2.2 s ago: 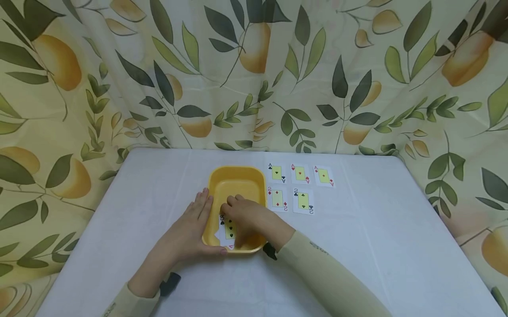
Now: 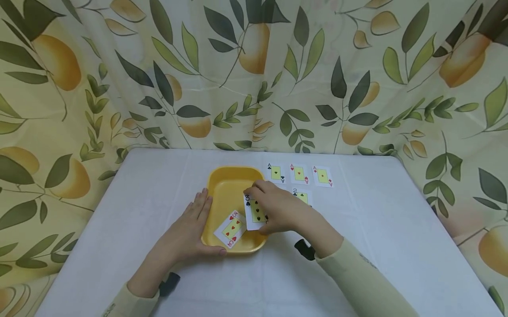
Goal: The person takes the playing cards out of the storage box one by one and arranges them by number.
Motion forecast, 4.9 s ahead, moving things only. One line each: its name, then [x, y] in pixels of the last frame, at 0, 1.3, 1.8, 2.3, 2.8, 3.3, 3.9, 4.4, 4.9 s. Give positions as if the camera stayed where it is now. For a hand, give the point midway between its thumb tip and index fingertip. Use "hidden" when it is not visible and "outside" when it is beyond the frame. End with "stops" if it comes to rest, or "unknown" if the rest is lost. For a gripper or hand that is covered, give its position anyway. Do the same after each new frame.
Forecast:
black five playing card: [256, 211] [279, 226] stops
right hand: [260, 213] [282, 227] [280, 231] [281, 229] [261, 218] [236, 235] [233, 229] stops

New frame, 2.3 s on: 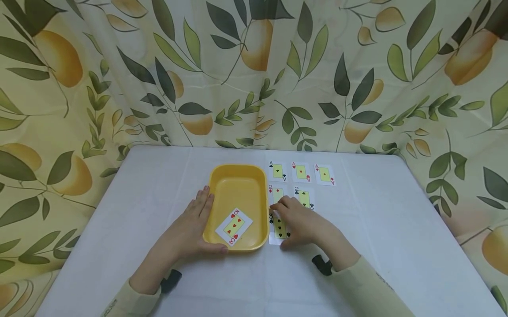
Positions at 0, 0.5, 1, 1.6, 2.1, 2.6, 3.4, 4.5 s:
five of hearts playing card: [234, 226] [234, 226] [230, 227] [230, 226] [230, 232] [232, 227] [244, 214] [290, 214]
right hand: [283, 227] [262, 216] [238, 233] [235, 227] [235, 230] [233, 229] [246, 217] [290, 217]

